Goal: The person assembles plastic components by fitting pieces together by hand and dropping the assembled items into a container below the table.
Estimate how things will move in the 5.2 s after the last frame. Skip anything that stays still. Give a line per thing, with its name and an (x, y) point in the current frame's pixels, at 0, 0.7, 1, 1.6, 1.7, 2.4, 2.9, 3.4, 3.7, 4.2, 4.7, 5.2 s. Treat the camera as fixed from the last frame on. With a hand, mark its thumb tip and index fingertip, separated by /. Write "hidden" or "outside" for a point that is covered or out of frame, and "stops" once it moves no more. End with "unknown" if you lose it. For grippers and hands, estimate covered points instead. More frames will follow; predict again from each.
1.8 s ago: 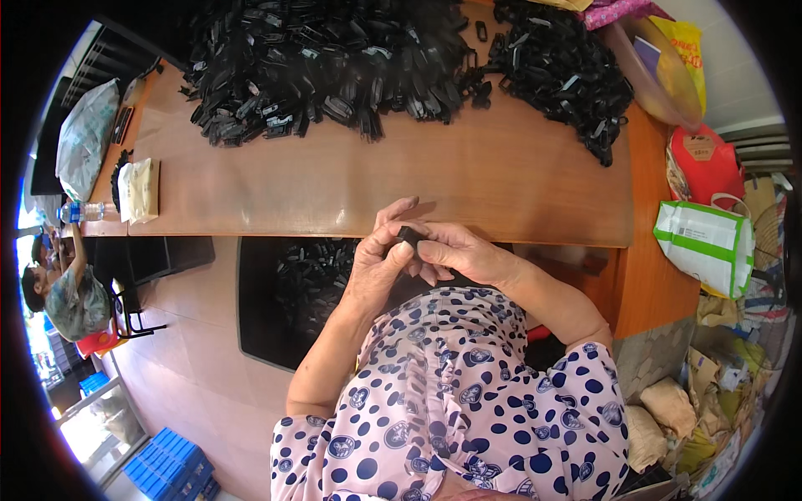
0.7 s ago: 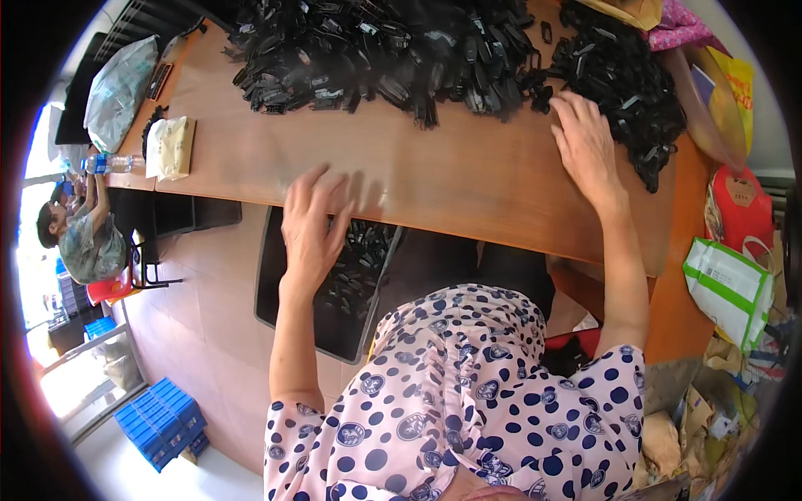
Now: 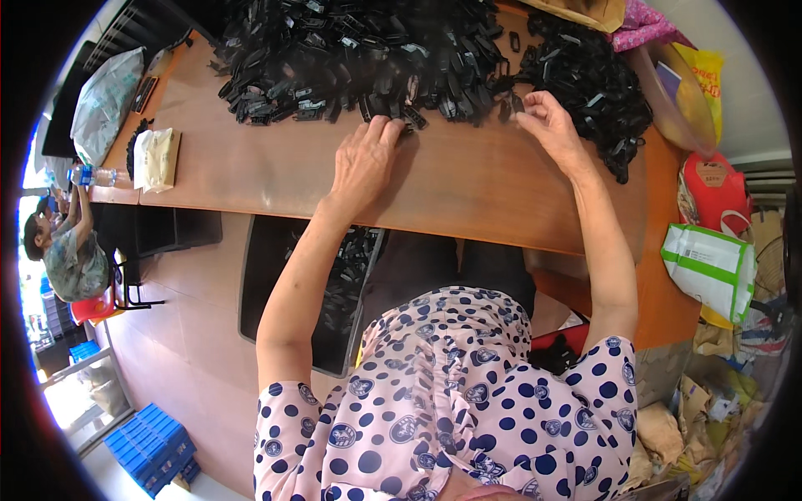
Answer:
black plastic clip body: (403, 132) (454, 191) (461, 206) (465, 230) (466, 213) hidden hidden hidden hidden hidden hidden hidden
black plastic loop frame: (516, 106) (475, 193) (476, 209) (479, 235) (477, 222) hidden hidden hidden hidden hidden hidden hidden
black plastic clip body: hidden hidden hidden hidden hidden hidden (369, 120) (424, 178) (444, 197) (449, 212) (461, 201) (431, 197)
black plastic loop frame: hidden hidden hidden hidden hidden (506, 110) (520, 119) (449, 190) (461, 202) (462, 212) (471, 210) (437, 201)
left hand: (395, 146)/(395, 135) (456, 202)/(452, 179) (461, 214)/(463, 198) (465, 238)/(465, 220) (469, 226)/(467, 213) (394, 129)/(396, 129) (369, 128)/(365, 116) (431, 190)/(429, 161) (442, 209)/(447, 183) (448, 226)/(450, 203) (463, 215)/(461, 196) (437, 203)/(451, 197)
right hand: (518, 116)/(522, 105) (482, 189)/(479, 182) (482, 205)/(481, 199) (481, 226)/(481, 226) (483, 202)/(469, 211) (505, 135)/(517, 111) (525, 112)/(515, 99) (457, 191)/(454, 183) (466, 200)/(465, 193) (469, 210)/(470, 206) (479, 195)/(459, 202) (442, 203)/(433, 225)

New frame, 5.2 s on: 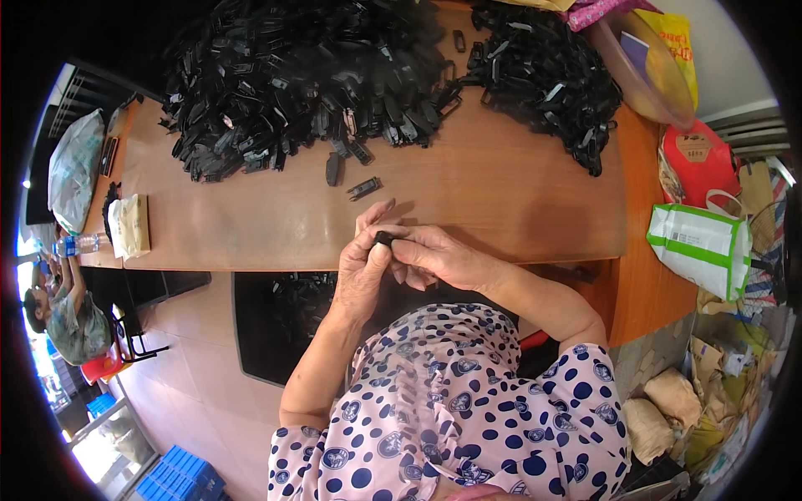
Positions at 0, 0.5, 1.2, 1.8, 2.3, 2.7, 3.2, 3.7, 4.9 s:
black plastic clip body: (365, 188) (365, 188) (366, 206) (393, 232) (401, 257) (415, 243) (381, 219) hidden hidden
black plastic loop frame: hidden hidden (464, 139) (404, 240) (415, 255) (424, 252) hidden hidden hidden
black plastic loop frame: hidden hidden hidden (489, 129) (489, 129) (489, 129) (489, 129) (478, 141) (421, 255)
black plastic clip body: (333, 169) (333, 169) (333, 169) (333, 169) (333, 169) (333, 169) (333, 169) (332, 170) (406, 256)
left hand: (389, 245)/(405, 232) (308, 244)/(297, 227) (378, 217)/(372, 189) (396, 244)/(387, 229) (402, 265)/(393, 250) (418, 252)/(412, 243) (370, 197)/(381, 190) (329, 180)/(326, 165) (398, 256)/(402, 239)
right hand: (395, 243)/(392, 264) (520, 103)/(523, 91) (475, 132)/(462, 121) (409, 238)/(405, 230) (416, 250)/(422, 247) (421, 238)/(403, 244) (427, 211)/(425, 206) (477, 133)/(474, 117) (430, 250)/(434, 240)

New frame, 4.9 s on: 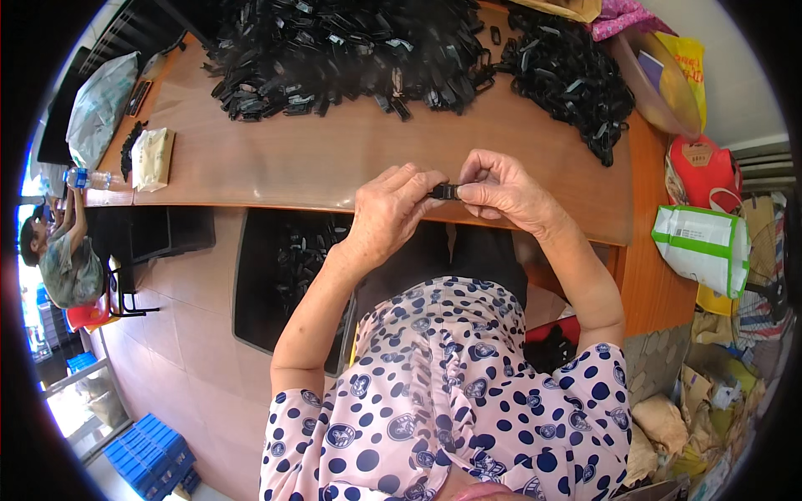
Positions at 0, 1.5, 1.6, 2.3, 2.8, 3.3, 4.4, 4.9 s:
black plastic clip body: hidden hidden hidden (416, 145) (429, 168) (441, 180) (449, 192) (438, 178)
black plastic loop frame: hidden hidden hidden (518, 120) (468, 148) (459, 178) (461, 201) (445, 182)
left hand: (430, 199)/(437, 179) (340, 182)/(336, 164) (361, 144)/(368, 127) (413, 155)/(409, 143) (430, 177)/(427, 168) (437, 191)/(433, 177) (450, 207)/(447, 194) (442, 172)/(448, 174)
right hand: (463, 190)/(467, 183) (548, 118)/(559, 100) (557, 110)/(566, 93) (520, 117)/(505, 108) (469, 152)/(453, 145) (468, 166)/(454, 167) (458, 184)/(450, 189) (450, 188)/(429, 191)

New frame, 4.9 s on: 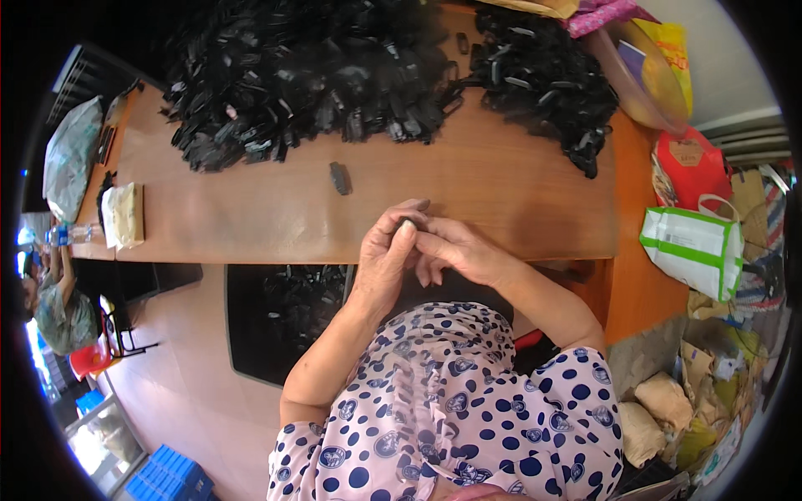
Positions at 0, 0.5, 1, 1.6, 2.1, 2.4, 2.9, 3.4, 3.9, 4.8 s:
black plastic clip body: (340, 178) (344, 166) (368, 193) (403, 231) (413, 246) (416, 244) (425, 230) (415, 241) hidden hidden
black plastic loop frame: hidden hidden (447, 185) (420, 235) (429, 242) (435, 247) (432, 241) (421, 243) hidden hidden
bunch of black plastic pieces: hidden hidden hidden hidden hidden hidden hidden hidden (402, 97) (379, 147)
left hand: (412, 221)/(420, 218) (349, 170)/(337, 161) (369, 201)/(370, 185) (405, 241)/(401, 222) (416, 252)/(408, 239) (420, 252)/(415, 240) (429, 243)/(423, 227) (431, 267)/(426, 226) (305, 297)/(291, 269) (364, 214)/(354, 182)
right hand: (423, 234)/(403, 235) (507, 122)/(516, 113) (454, 183)/(444, 173) (428, 226)/(422, 223) (432, 240)/(434, 234) (435, 238)/(439, 238) (436, 226)/(401, 229) (415, 251)/(399, 234) (452, 117)/(453, 92) (372, 95)/(385, 70)

